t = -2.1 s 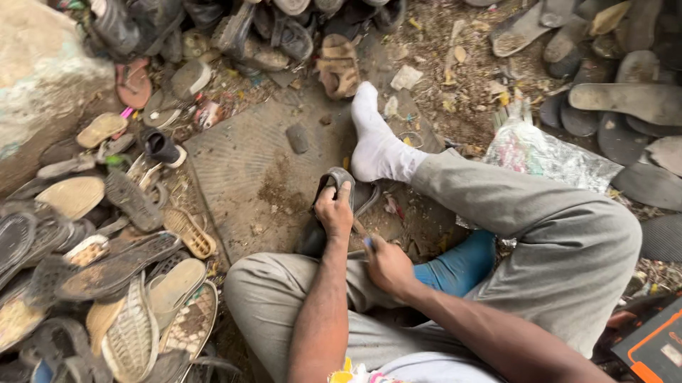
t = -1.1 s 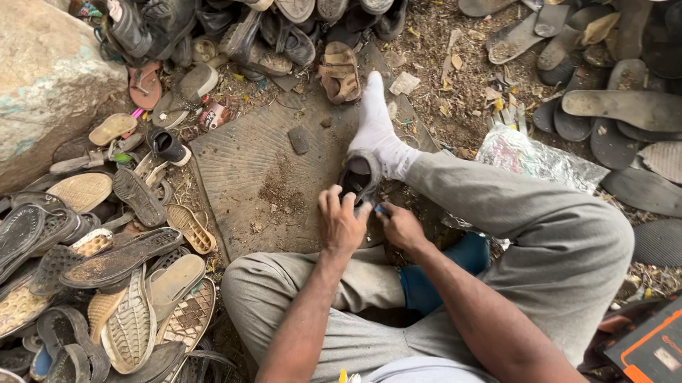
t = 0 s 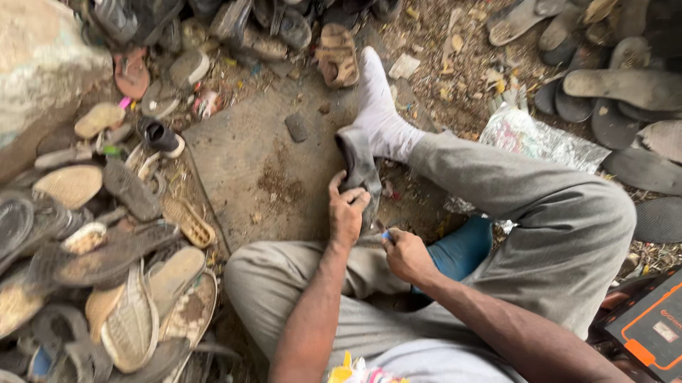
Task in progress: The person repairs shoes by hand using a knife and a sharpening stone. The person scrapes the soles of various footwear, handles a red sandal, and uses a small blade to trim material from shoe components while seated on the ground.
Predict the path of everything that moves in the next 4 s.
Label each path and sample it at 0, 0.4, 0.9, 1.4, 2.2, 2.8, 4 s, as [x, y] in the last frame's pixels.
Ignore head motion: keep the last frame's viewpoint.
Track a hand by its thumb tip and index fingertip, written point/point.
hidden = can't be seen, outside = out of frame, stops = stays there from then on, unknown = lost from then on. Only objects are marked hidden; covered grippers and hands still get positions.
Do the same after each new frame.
blue-handled knife: [385, 234] [380, 253] [388, 228] [349, 186] [362, 199] [353, 209] [328, 229]
black leather sandal upper: [358, 165] [356, 173] [329, 181] [323, 175] [307, 176] [302, 190] [287, 225]
black sandal sole: [368, 202] [370, 206] [349, 195] stops
left hand: [365, 195]/[364, 194] [360, 194]/[362, 188] [339, 195]/[324, 200] [334, 192]/[319, 204] [335, 192]/[302, 191] [328, 201]/[303, 196] [298, 233]/[276, 233]
right hand: [381, 235]/[382, 237] [379, 260]/[384, 258] [395, 246]/[395, 241] [343, 197]/[353, 205] [364, 201]/[365, 200] [366, 219]/[369, 224] [358, 239]/[355, 237]

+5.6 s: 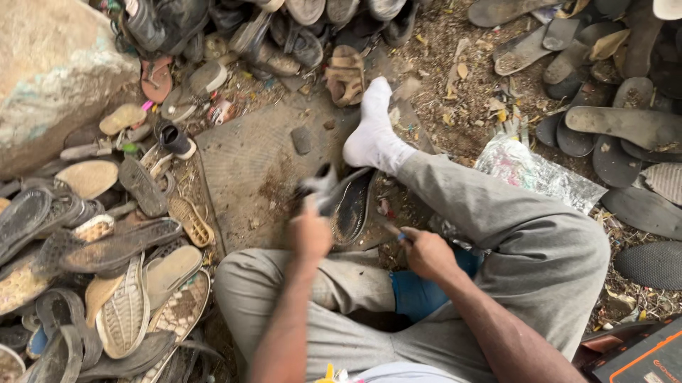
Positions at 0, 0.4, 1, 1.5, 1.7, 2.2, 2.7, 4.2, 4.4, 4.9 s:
blue-handled knife: [395, 232] [392, 227] [381, 215] [360, 179] [318, 97] [321, 186] [364, 204] [349, 200] [345, 191] [333, 203]
black leather sandal upper: [318, 188] [436, 49] hidden hidden hidden hidden hidden hidden hidden hidden
tan strapped sandal: [345, 76] [345, 76] [345, 76] [345, 76] [337, 76] [323, 184] [328, 183] [325, 190] stops
left hand: [317, 215]/[314, 197] [412, 102]/[408, 84] [322, 217]/[327, 229] [210, 197]/[215, 199] [290, 180]/[281, 174] [300, 172]/[293, 173] [336, 196]/[327, 174] [326, 175]/[322, 175] [324, 174]/[322, 173] [309, 158]/[312, 158]
right hand: [401, 236]/[401, 227] [399, 236]/[398, 228] [389, 226]/[389, 216] [360, 191]/[365, 187] [324, 116]/[340, 92] [310, 196]/[330, 191] [371, 214]/[372, 207] [352, 205]/[345, 188] [348, 203]/[343, 194] [349, 216]/[340, 202]

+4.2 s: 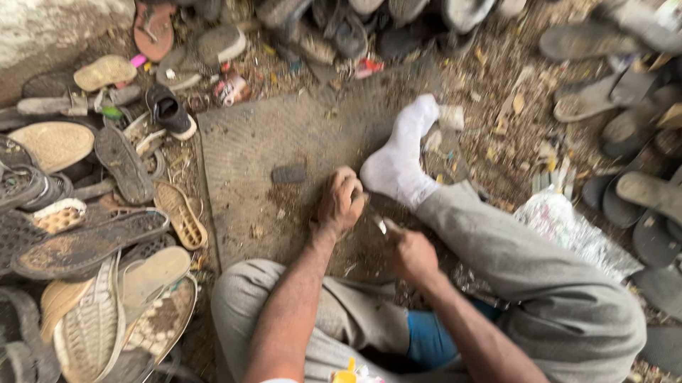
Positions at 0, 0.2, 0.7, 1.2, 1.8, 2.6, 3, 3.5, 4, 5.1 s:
blue-handled knife: [382, 226] [377, 213] [362, 224] [378, 220] [356, 182] [360, 222] [376, 216] [375, 224] [368, 223] [359, 225]
tan strapped sandal: [350, 202] [351, 203] [348, 203] [352, 202] [345, 189] [349, 210] [344, 197] [347, 201] [353, 197] [349, 204]
tan strap piece: hidden hidden hidden hidden [324, 160] [302, 185] [305, 138] stops
left hand: [361, 192]/[356, 191] [359, 189]/[356, 188] [344, 168]/[346, 166] [349, 173]/[350, 172] [334, 166]/[335, 173] [303, 176]/[305, 177] [356, 199]/[324, 181] [356, 198]/[337, 185] [356, 209]/[347, 209] [338, 214]/[327, 213]
right hand: [385, 232]/[379, 211] [380, 227]/[373, 215] [378, 243]/[369, 223] [384, 239]/[382, 221] [363, 200]/[360, 186] [366, 229]/[359, 215] [387, 237]/[384, 216] [383, 241]/[381, 220] [374, 233]/[368, 216] [368, 239]/[366, 220]

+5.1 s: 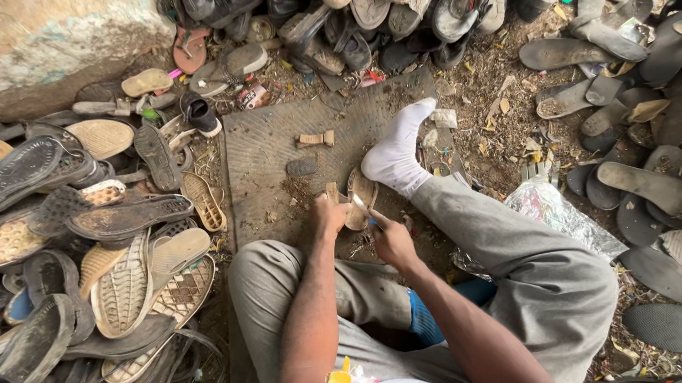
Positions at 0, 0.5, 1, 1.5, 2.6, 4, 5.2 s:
blue-handled knife: [367, 214] [364, 219] [359, 221] [363, 204] [399, 234] [430, 10] [389, 229]
tan strapped sandal: [359, 199] [362, 193] [360, 192] [351, 193] [362, 185] hidden hidden
red shoe with cream sole: outside outside outside outside outside outside [315, 133]
worn gray sandal: [405, 19] [405, 19] [405, 19] [405, 19] [405, 19] [405, 19] [351, 170]
left hand: [348, 206]/[338, 206] [350, 189]/[344, 186] [344, 188]/[340, 187] [347, 184]/[339, 189] [402, 172]/[396, 136] [345, 168]/[339, 168] [346, 181]/[332, 190]
right hand: [375, 226]/[373, 210] [369, 222]/[366, 210] [367, 235]/[369, 218] [369, 215]/[369, 197] [398, 240]/[399, 219] [405, 31]/[410, 13] [378, 249]/[384, 238]

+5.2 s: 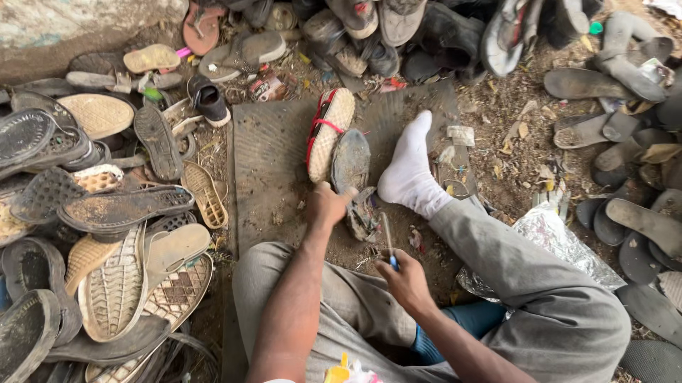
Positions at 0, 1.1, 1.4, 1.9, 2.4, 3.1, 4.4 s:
blue-handled knife: [390, 247] [406, 245] [393, 252] [381, 240] [399, 248] [397, 263] [403, 264]
worn gray sandal: [355, 181] [342, 193] [347, 193] [350, 193] [348, 191] [354, 198] [358, 195]
left hand: [349, 192]/[332, 198] [376, 233]/[353, 208] [357, 220]/[356, 212] [359, 227]/[364, 219] [362, 228]/[369, 222] [382, 251]/[379, 245] [368, 223]/[382, 225]
right hand: [378, 266]/[385, 255] [404, 259]/[409, 243] [399, 266]/[397, 252] [391, 255]/[389, 249] [399, 267]/[399, 259] [400, 277]/[396, 272] [404, 271]/[401, 271]

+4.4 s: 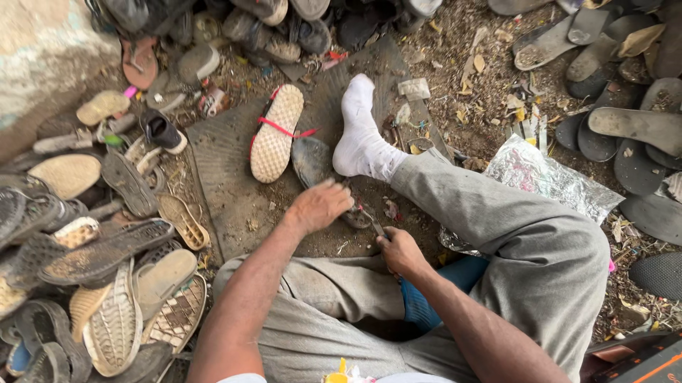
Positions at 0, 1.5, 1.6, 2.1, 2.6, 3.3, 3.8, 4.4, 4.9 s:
blue-handled knife: [378, 230] [362, 204] [365, 210] [361, 222] [359, 231] [344, 244] [347, 238] [374, 214] [364, 264]
worn gray sandal: [323, 176] [337, 204] [336, 203] [333, 204] [332, 207] [336, 214] [341, 212] [353, 197] [352, 196]
left hand: [336, 200]/[351, 198] [348, 200]/[340, 203] [348, 202]/[341, 206] [347, 202]/[340, 207] [341, 200]/[336, 207] [334, 188]/[329, 198] [341, 211]/[333, 206] [365, 201]/[351, 210] [363, 191]/[352, 214]
right hand: [379, 236]/[379, 237] [366, 199]/[368, 207] [369, 211]/[371, 219] [364, 224]/[366, 222] [362, 235]/[364, 235] [351, 251]/[349, 243] [350, 236]/[354, 235] [372, 218]/[378, 227] [369, 265]/[372, 265]

